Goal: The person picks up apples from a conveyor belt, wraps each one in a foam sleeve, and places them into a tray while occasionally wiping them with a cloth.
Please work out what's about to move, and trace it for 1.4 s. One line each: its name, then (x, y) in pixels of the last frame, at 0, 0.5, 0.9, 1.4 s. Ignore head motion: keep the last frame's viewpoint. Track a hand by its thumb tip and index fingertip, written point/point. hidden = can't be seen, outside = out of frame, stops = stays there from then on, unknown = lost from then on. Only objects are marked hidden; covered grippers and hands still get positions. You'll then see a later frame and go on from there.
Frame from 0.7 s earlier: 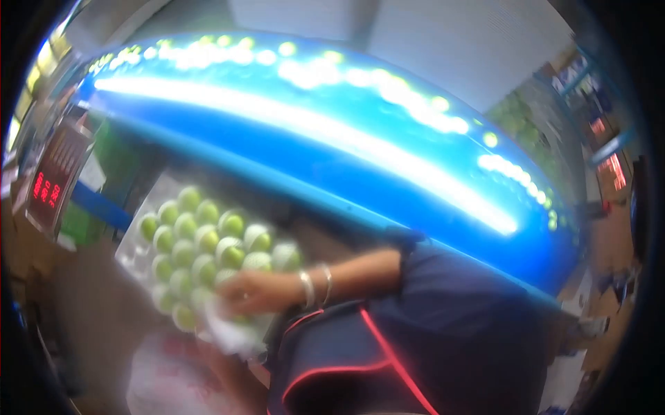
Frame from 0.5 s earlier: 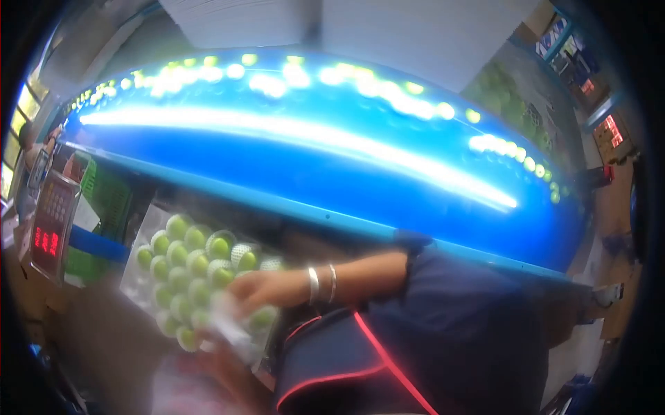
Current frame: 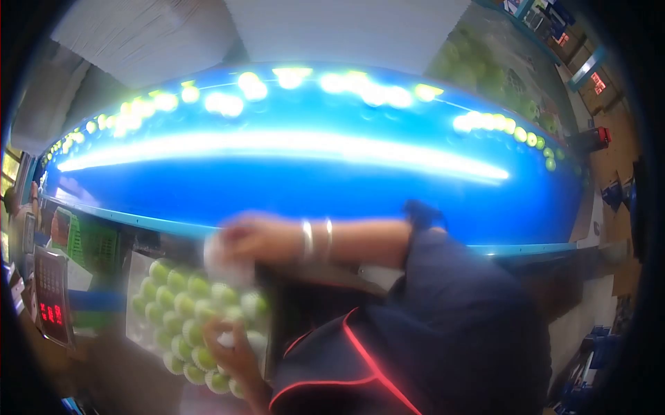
white foam sleeve: (223, 259) (220, 261) (217, 261) (141, 320)
green apple: hidden hidden (231, 260) (148, 316)
white foam sleeve: (226, 338) (224, 350) (209, 341) (208, 374)
left hand: (233, 322)/(220, 317) (232, 335)/(224, 331) (212, 328)/(208, 316) (213, 363)/(201, 355)
right hand: (228, 247)/(221, 249) (323, 102)/(324, 99) (233, 246)/(219, 246) (156, 323)/(129, 311)

